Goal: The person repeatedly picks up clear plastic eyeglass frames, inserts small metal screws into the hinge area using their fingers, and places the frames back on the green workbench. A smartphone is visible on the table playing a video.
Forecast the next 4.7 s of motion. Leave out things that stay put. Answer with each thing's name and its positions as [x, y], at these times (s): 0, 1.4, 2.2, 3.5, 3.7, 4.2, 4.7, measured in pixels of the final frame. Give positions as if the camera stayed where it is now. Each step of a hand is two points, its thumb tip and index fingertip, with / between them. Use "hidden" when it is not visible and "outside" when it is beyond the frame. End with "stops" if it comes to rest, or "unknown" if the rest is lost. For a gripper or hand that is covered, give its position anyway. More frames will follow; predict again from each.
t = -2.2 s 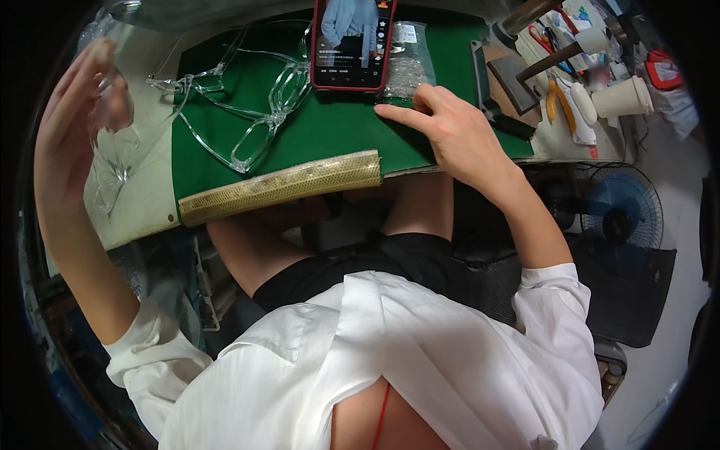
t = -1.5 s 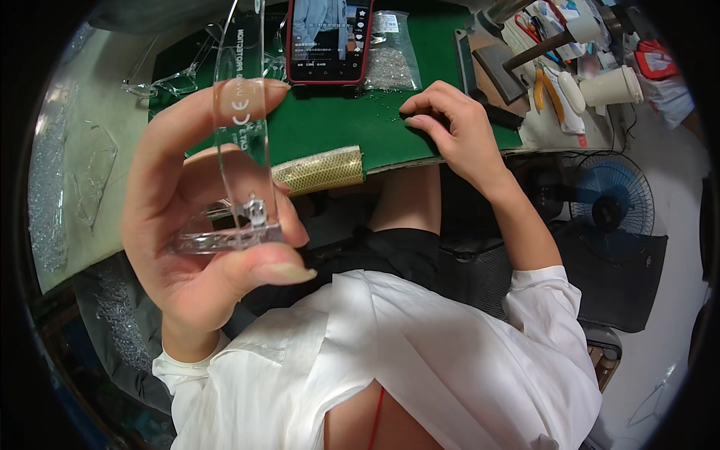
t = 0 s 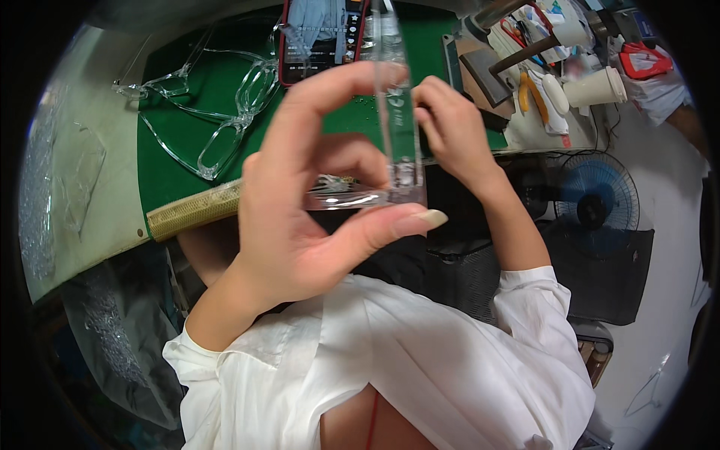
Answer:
clear plastic eyeglass frame: [366, 189] [418, 187] [420, 184] [423, 180] [425, 180] [425, 180] [431, 166]
left hand: [417, 220]/[368, 66] [448, 223]/[441, 122] [455, 218]/[443, 113] [457, 216]/[448, 112] [459, 218]/[450, 112] [460, 215]/[449, 109] [458, 199]/[448, 93]
right hand: [409, 110]/[417, 110] [455, 186]/[466, 152] [456, 181]/[469, 144] [465, 168]/[468, 135] [471, 172]/[468, 135] [474, 165]/[467, 141] [515, 146]/[491, 109]

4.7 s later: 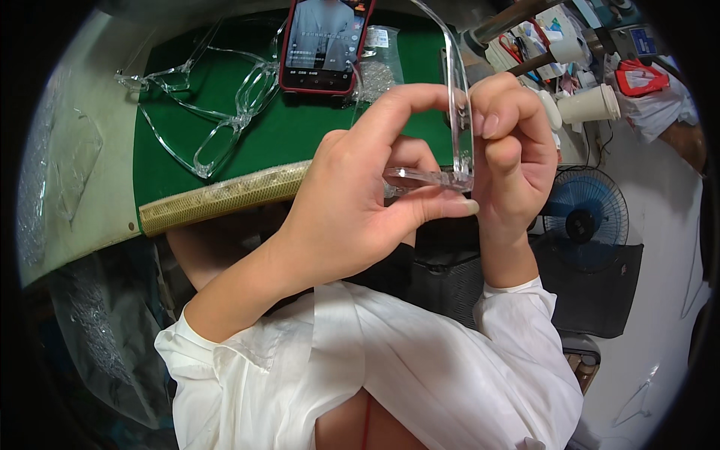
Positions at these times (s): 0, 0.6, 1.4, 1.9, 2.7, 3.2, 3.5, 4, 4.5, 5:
clear plastic eyeglass frame: [423, 174] [531, 91] [536, 60] [542, 62] [458, 104] [177, 142] [95, 227] [107, 200] [123, 186] [145, 185]
left hand: [448, 208]/[443, 104] [523, 112]/[528, 101] [541, 73]/[542, 70] [539, 72]/[540, 68] [414, 112]/[447, 86] [118, 126]/[133, 69] unknown
right hand: [505, 156]/[483, 121] [576, 93]/[557, 77] unknown

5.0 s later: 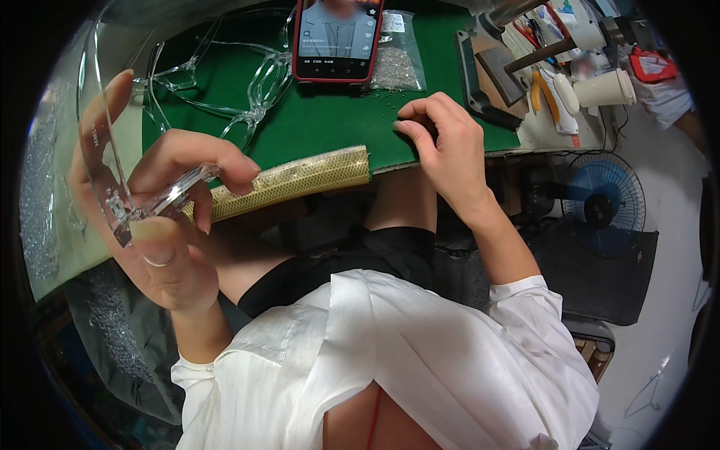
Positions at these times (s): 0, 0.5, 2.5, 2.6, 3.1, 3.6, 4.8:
clear plastic eyeglass frame: [158, 200] [173, 198] [448, 164] [448, 164] [458, 163] [453, 164] [552, 52]
left hand: [136, 253]/[120, 86] [159, 262]/[136, 81] [512, 202]/[488, 93] [513, 202]/[488, 93] [523, 196]/[485, 95] [508, 193]/[481, 92] [562, 73]/[547, 69]
right hand: [409, 119]/[412, 113] [400, 118]/[409, 119] [497, 157]/[512, 136] [498, 157]/[511, 136] [502, 155]/[514, 133] [500, 148]/[527, 124] [600, 53]/[588, 50]

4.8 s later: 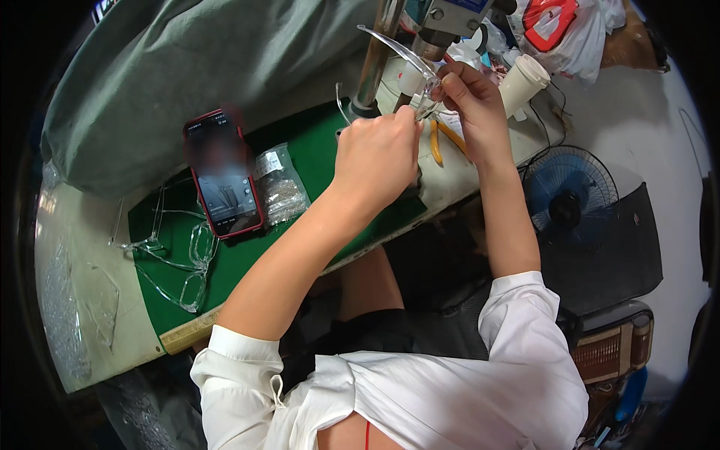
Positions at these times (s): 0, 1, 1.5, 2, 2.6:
clear plastic eyeglass frame: [414, 103] [209, 277] [108, 295] [108, 295] hidden
clear plastic eyeglass frame: [143, 243] [143, 243] [143, 243] [104, 237] [127, 317]
left hand: [418, 126]/[400, 134] [186, 295]/[199, 286] [107, 327]/[120, 326] [77, 226]/[84, 228] [132, 307]/[106, 259]
right hand: [442, 77]/[435, 81] [484, 126]/[496, 107] [396, 182]/[396, 178] [324, 236]/[315, 222] [316, 242]/[309, 234]

